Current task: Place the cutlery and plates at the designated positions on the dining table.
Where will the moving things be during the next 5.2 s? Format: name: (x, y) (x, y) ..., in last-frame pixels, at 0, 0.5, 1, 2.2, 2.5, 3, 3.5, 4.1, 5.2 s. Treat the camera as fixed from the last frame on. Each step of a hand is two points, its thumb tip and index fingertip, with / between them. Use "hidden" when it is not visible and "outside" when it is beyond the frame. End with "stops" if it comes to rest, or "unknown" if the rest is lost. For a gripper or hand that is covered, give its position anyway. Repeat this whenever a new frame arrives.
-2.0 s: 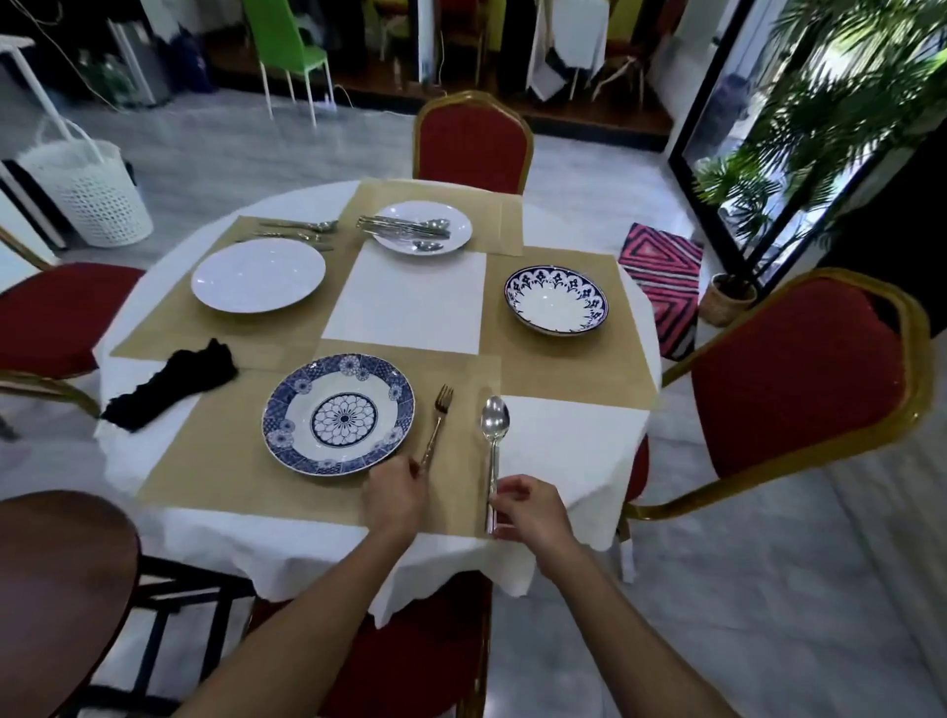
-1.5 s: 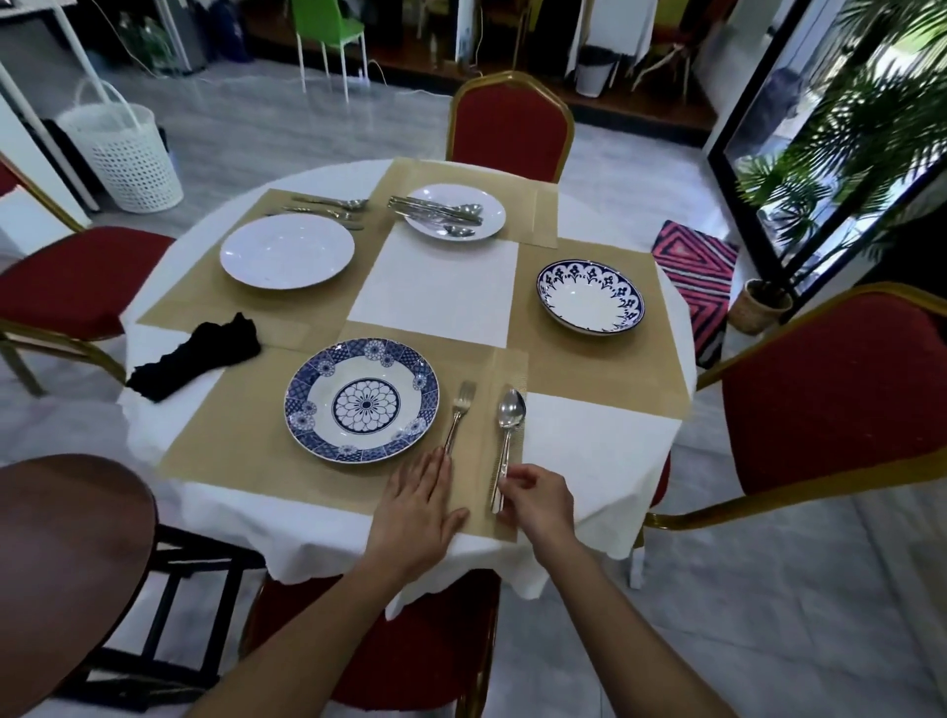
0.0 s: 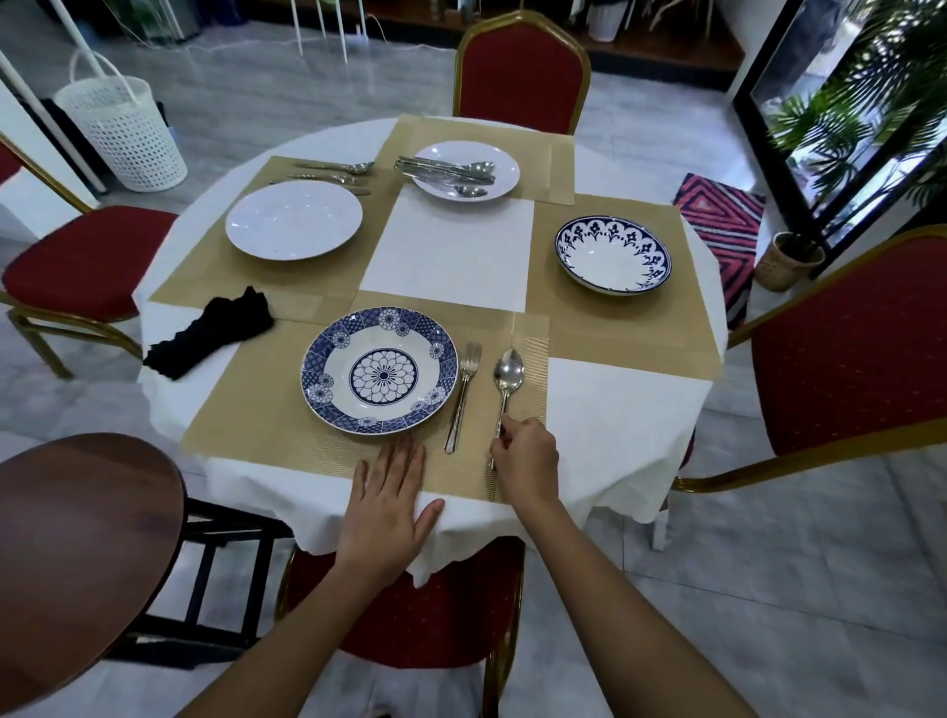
left hand: (435, 489)/(414, 455) (434, 490)/(411, 459) (437, 491)/(414, 449) outside outside outside (37, 64)/(77, 43) (288, 83)/(317, 74) (410, 152)/(434, 141)
right hand: (501, 436)/(500, 412) (491, 424)/(494, 411) (495, 435)/(500, 441) outside outside outside (102, 77)/(147, 61) (330, 107)/(346, 120) (422, 161)/(417, 151)

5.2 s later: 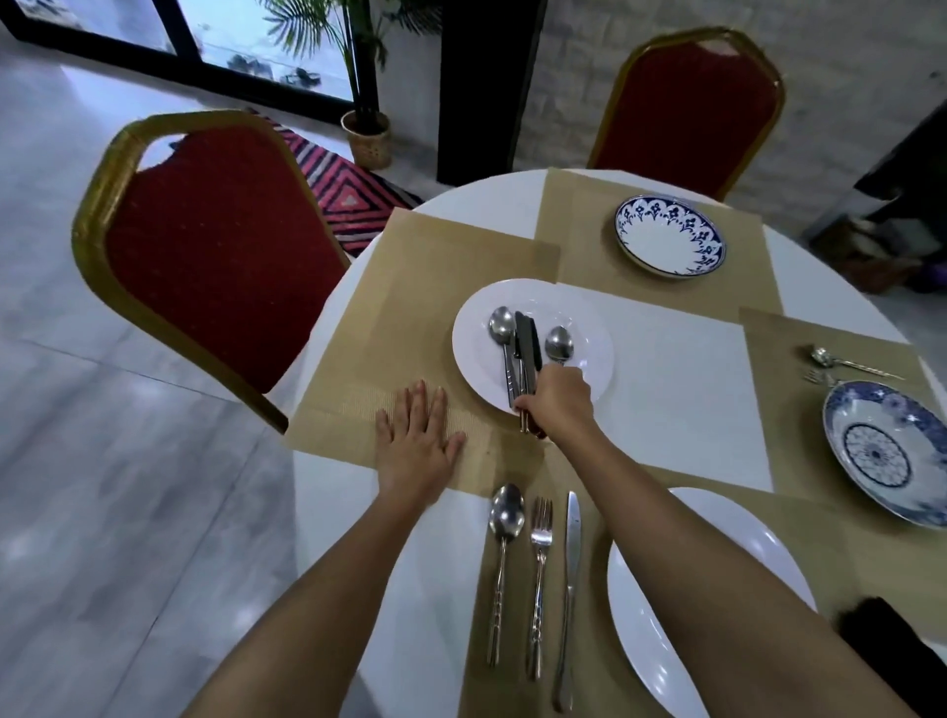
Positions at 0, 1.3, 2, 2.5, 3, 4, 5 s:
silver table knife: (525, 370) (845, 387) outside outside outside outside (845, 348)
left hand: (459, 426)/(435, 383) (674, 417)/(640, 369) outside outside outside outside outside/(904, 439)
right hand: (516, 402)/(538, 399) (824, 439)/(836, 430) outside outside outside outside (887, 354)/(877, 350)

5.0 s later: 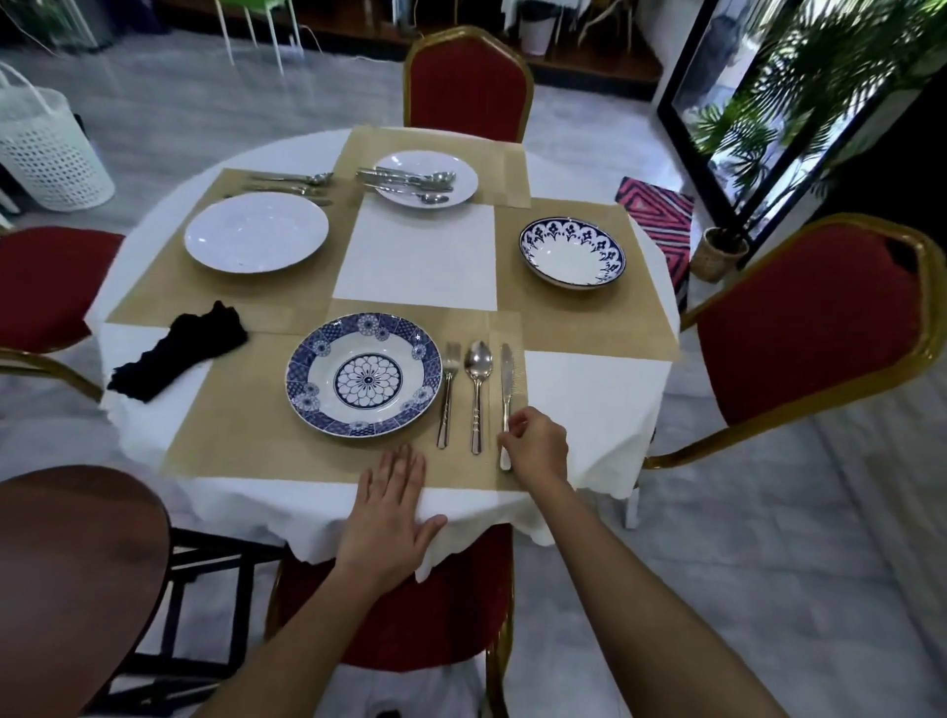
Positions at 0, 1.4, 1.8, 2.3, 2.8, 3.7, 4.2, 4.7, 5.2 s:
left hand: (438, 504)/(409, 472) outside outside outside outside (256, 82)/(284, 70) (377, 133)/(392, 144) (401, 159)/(407, 173) (412, 168)/(418, 173)
right hand: (506, 437)/(509, 428) outside outside outside outside/(44, 112) (290, 116)/(324, 119) (365, 167)/(378, 178) (390, 168)/(391, 179) (387, 161)/(391, 169)

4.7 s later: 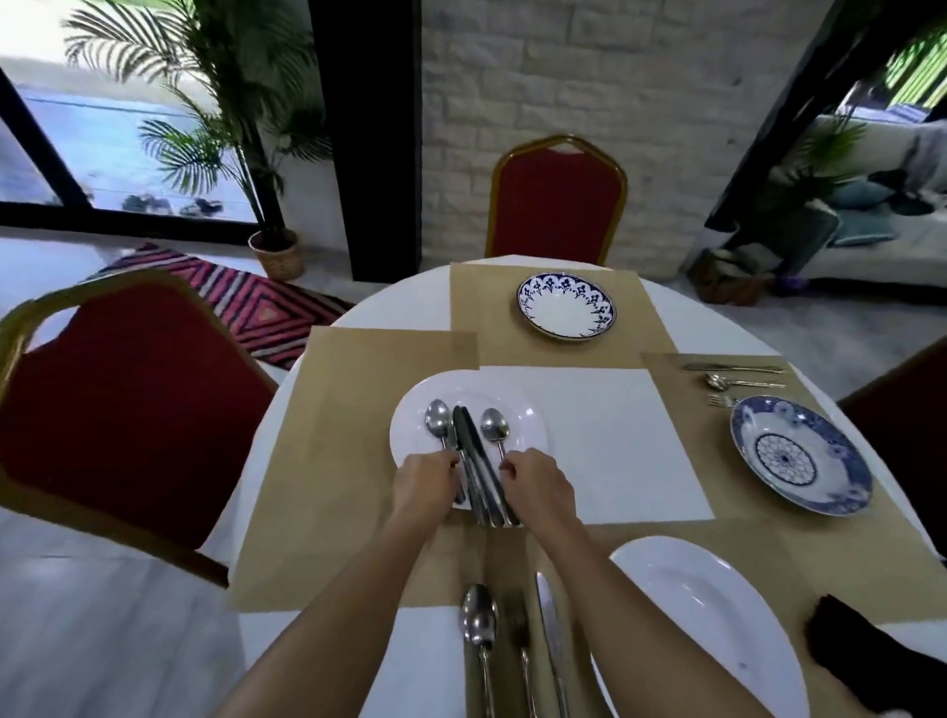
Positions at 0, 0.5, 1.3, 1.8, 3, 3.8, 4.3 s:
silver spoon: (442, 441) (435, 441) (413, 445) (502, 423) outside outside outside
silver fork: hidden hidden (457, 461) (600, 422) outside outside outside
left hand: (450, 462)/(460, 460) (438, 456)/(438, 451) (416, 461)/(416, 457) (510, 443)/(501, 427) outside outside outside
right hand: (510, 463)/(505, 472) (465, 481)/(479, 474) (485, 473)/(475, 473) (607, 442)/(593, 457) outside outside outside

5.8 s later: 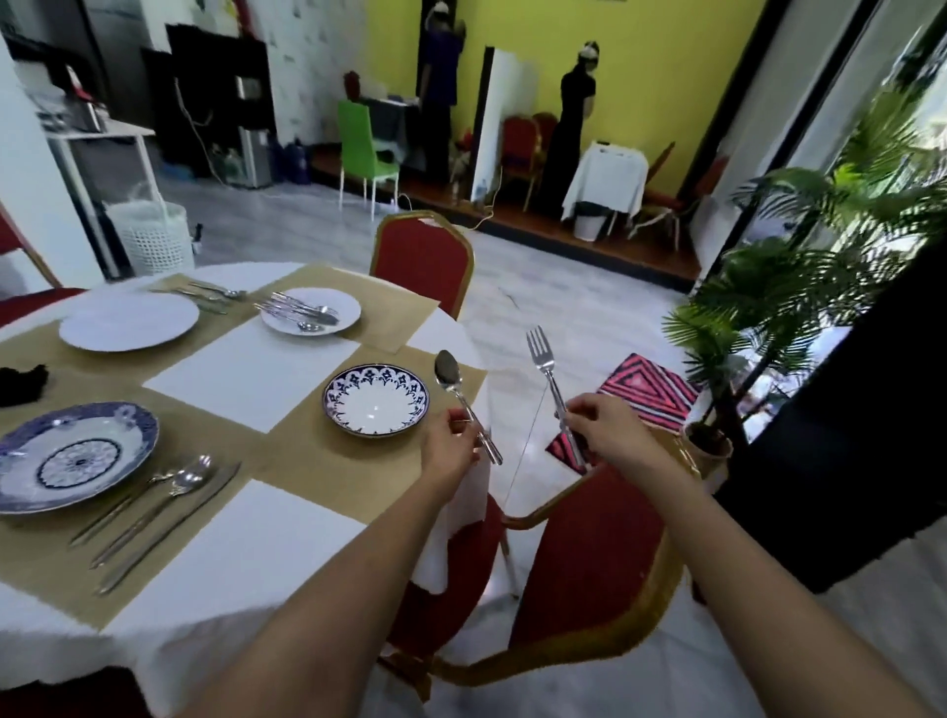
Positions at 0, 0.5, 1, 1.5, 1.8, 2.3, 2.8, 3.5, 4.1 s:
silver spoon: (468, 407) (508, 384) (448, 376) (421, 374) (414, 377) stops
silver fork: (558, 397) (625, 349) (541, 329) (473, 341) (453, 338) (442, 355) (434, 362) (429, 369) (425, 367)
white bowl with navy patterned rim: (376, 400) (376, 400) (376, 400) (376, 400) (376, 400) (376, 400) (376, 400) (371, 406) (359, 436)
left hand: (473, 426)/(471, 421) (523, 399)/(517, 388) (462, 386)/(451, 379) (438, 379)/(429, 378) (438, 388)/(429, 384) (443, 380)/(424, 399) (455, 381)/(432, 385) (400, 431)/(382, 441) (389, 459)/(373, 474)
right hand: (560, 413)/(559, 420) (619, 359)/(615, 361) (544, 344)/(543, 346) (479, 350)/(476, 354) (458, 349)/(459, 351) (445, 368)/(447, 362) (438, 377)/(440, 370) (433, 374)/(429, 374) (451, 388)/(439, 382)

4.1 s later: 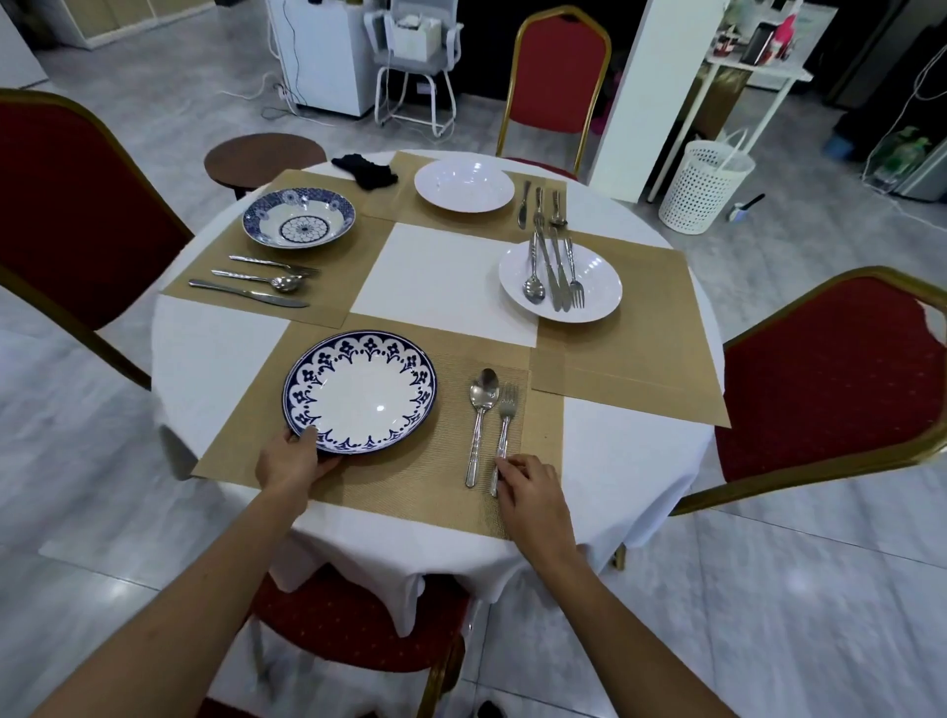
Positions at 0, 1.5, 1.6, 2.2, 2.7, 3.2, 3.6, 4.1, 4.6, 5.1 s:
left hand: (313, 429)/(306, 422) (211, 447)/(192, 404) (117, 483)/(95, 427) outside outside outside outside (149, 5)/outside outside (366, 10)/(388, 8)
right hand: (502, 494)/(498, 468) (343, 431)/(362, 390) (258, 435)/(277, 387) outside outside outside (4, 3)/outside (199, 31)/(227, 31) (286, 14)/(308, 13) (366, 37)/(383, 39)

